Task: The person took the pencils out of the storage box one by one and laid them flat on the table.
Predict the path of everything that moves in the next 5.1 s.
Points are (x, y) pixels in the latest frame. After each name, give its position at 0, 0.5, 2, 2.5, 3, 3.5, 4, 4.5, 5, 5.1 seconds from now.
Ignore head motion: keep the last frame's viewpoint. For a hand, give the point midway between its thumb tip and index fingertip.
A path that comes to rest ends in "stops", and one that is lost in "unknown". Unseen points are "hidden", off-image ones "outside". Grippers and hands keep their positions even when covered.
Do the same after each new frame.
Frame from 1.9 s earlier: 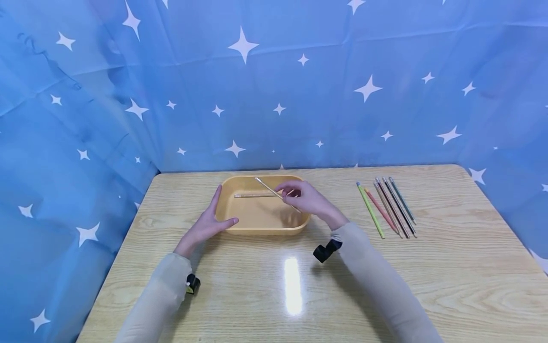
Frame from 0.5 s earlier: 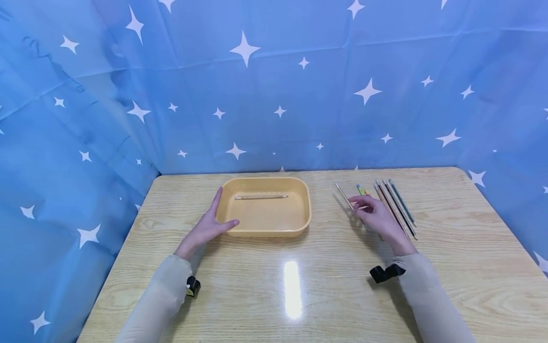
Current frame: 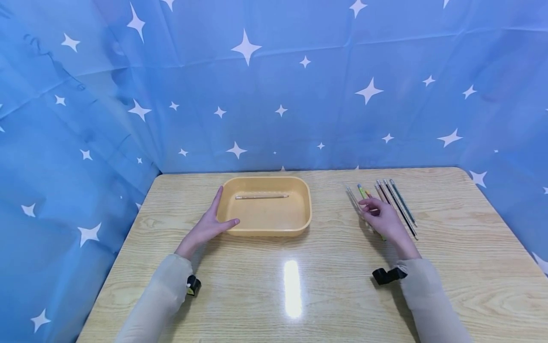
right hand: (368, 207) (370, 209) (320, 199) (290, 201) (272, 199) (272, 197) (277, 204) (274, 207) stops

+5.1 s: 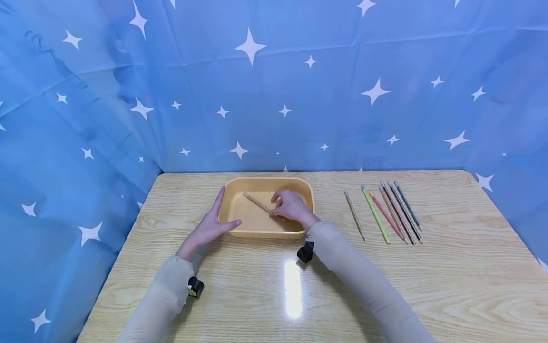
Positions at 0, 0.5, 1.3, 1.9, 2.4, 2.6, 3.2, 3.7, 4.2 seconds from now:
pale beige pencil: (264, 207) (263, 208) (267, 199) (289, 194) (318, 194) (334, 196) (363, 206) stops
right hand: (277, 210) (274, 211) (277, 203) (302, 198) (331, 199) (346, 200) (374, 208) (375, 214) (374, 216)

